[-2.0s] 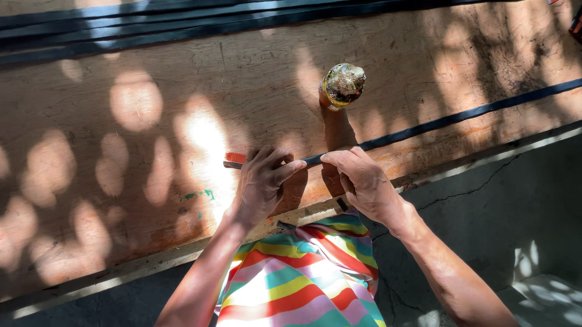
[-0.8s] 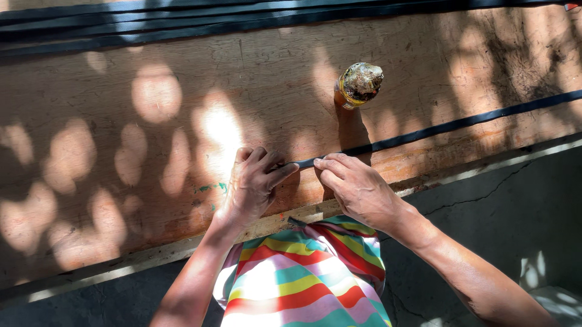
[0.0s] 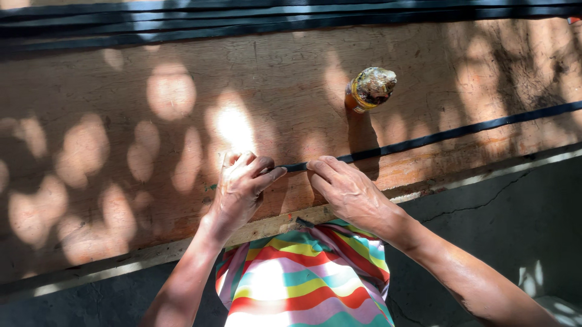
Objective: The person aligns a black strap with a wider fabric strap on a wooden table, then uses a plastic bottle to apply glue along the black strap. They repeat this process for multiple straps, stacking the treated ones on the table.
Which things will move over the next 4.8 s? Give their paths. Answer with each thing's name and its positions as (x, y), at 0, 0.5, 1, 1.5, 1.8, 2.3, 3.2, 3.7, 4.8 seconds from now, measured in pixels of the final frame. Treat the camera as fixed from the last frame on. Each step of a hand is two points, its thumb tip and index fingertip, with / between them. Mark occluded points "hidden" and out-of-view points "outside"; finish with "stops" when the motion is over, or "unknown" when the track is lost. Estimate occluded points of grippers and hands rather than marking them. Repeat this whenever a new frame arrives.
plastic bottle with yellow label: (370, 90) (370, 90) (370, 90) (370, 90) (370, 90) (370, 90) (370, 90) (370, 90) (342, 107)
long black folded strap: (427, 140) (415, 142) (407, 143) (396, 147) (397, 149) (389, 152) (386, 152) (382, 154) (396, 156)
left hand: (265, 184)/(284, 168) (263, 182)/(282, 169) (250, 182)/(267, 170) (244, 189)/(265, 174) (242, 188)/(263, 174) (240, 173)/(239, 165) (251, 167)/(248, 163) (249, 166)/(246, 164) (310, 203)/(310, 186)
right hand: (325, 188)/(313, 174) (330, 187)/(308, 171) (303, 195)/(294, 181) (312, 189)/(282, 169) (292, 195)/(274, 174) (293, 200)/(261, 174) (293, 197)/(260, 172) (286, 201)/(259, 177) (308, 132)/(339, 89)

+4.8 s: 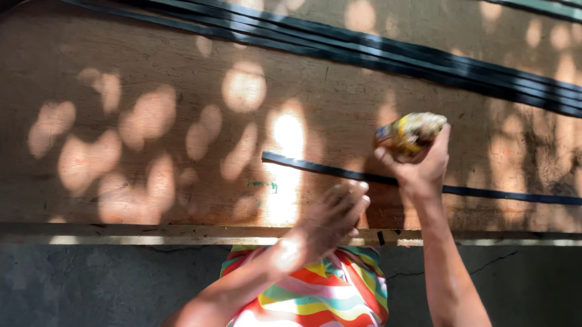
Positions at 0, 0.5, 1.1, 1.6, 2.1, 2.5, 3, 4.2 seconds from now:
plastic bottle with yellow label: (409, 135) (332, 157) (341, 158) (316, 153) (267, 137) (339, 162) (384, 176) (435, 187)
long black folded strap: (455, 190) (427, 180) (423, 182) (421, 187) (421, 182) (416, 168) (446, 177) (412, 176)
left hand: (357, 213)/(355, 198) (367, 233)/(372, 216) (367, 233)/(372, 208) (367, 225)/(379, 197) (369, 232)/(379, 205) (266, 161)/(257, 150) (267, 161)/(262, 159) (287, 164)/(287, 153)
right hand: (375, 149)/(415, 119) (313, 171)/(331, 138) (322, 174)/(341, 140) (299, 172)/(310, 137) (255, 164)/(268, 121) (314, 173)/(339, 143) (357, 184)/(388, 164) (403, 186)/(444, 175)

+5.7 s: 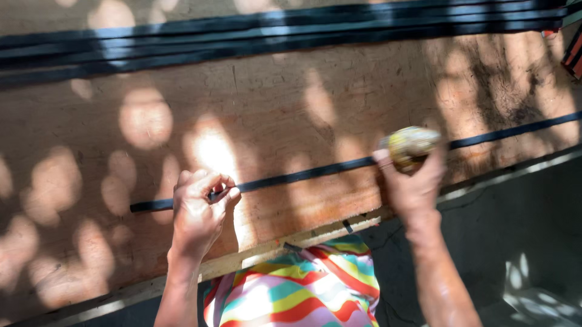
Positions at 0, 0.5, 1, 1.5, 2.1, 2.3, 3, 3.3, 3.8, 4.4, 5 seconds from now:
plastic bottle with yellow label: (408, 147) (470, 154) (286, 178) (454, 148) (433, 156) (464, 145) (429, 155) (447, 147) (311, 176) (361, 171) (473, 166)
long black folded strap: (355, 164) (358, 171) (338, 169) (306, 168) (314, 167) (304, 166) (301, 169) (279, 177) (235, 186) (217, 193) (245, 190)
left hand: (237, 190)/(231, 185) (224, 198)/(221, 192) (236, 181)/(229, 172) (221, 186)/(214, 180) (224, 183)/(216, 177) (218, 188)/(209, 181) (238, 178)/(230, 178) (218, 183)/(213, 180) (154, 203)/(141, 196) (158, 203)/(148, 197) (243, 190)/(236, 193)
right hand: (375, 154)/(415, 133) (433, 150)/(484, 138) (265, 188)/(290, 159) (416, 151)/(463, 133) (388, 167)/(422, 147) (428, 152)/(472, 134) (388, 161)/(430, 139) (410, 152)/(453, 133) (290, 189)/(314, 160) (328, 179)/(358, 155) (433, 162)/(483, 156)

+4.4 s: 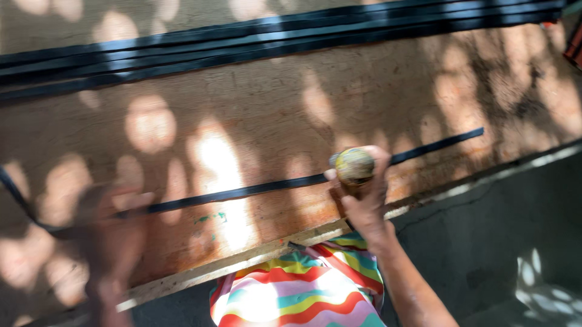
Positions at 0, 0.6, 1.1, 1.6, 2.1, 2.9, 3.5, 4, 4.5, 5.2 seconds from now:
plastic bottle with yellow label: (354, 167) (469, 159) (344, 175) (468, 163) (449, 158) (513, 134) (533, 118) (524, 155) stops
long black folded strap: (218, 196) (245, 191) (222, 205) (260, 185) (286, 176) (301, 176) (306, 171) (277, 194) (252, 207) (262, 68)
left hand: (161, 207)/(151, 201) (241, 191)/(234, 194) (272, 190)/(269, 180) (251, 189)/(248, 180) (287, 178)/(284, 168) (306, 176)/(299, 172) (310, 170)/(303, 168) (302, 199)/(299, 185) (146, 144)/(159, 136) (100, 89)/(89, 69)
right hand: (325, 178)/(353, 153) (429, 158)/(478, 150) (314, 191)/(340, 158) (415, 166)/(456, 153) (393, 166)/(428, 148) (435, 143)/(476, 132) (454, 125)/(511, 117) (391, 175)/(398, 169) (524, 210)/(511, 183) (530, 76)/(537, 69)

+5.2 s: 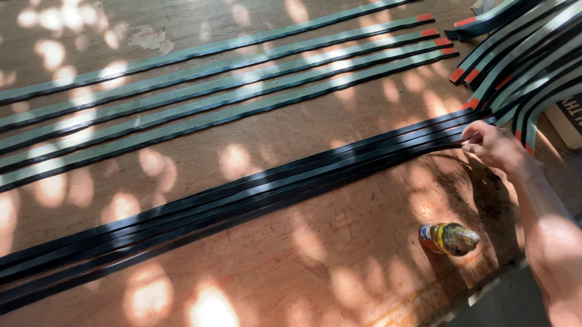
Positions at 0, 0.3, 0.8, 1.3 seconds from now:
long black folded strap: (236, 212) (239, 225) stops
green and black strap with red tip: (227, 114) (227, 114) (206, 119) (185, 138)
left hand: (105, 263)/(97, 246) (87, 268)/(79, 247) (244, 255)/(243, 241) (275, 261)/(279, 231)
right hand: (457, 147)/(460, 140) (378, 113)/(376, 103) (314, 141)/(315, 131) (285, 173)/(278, 152)

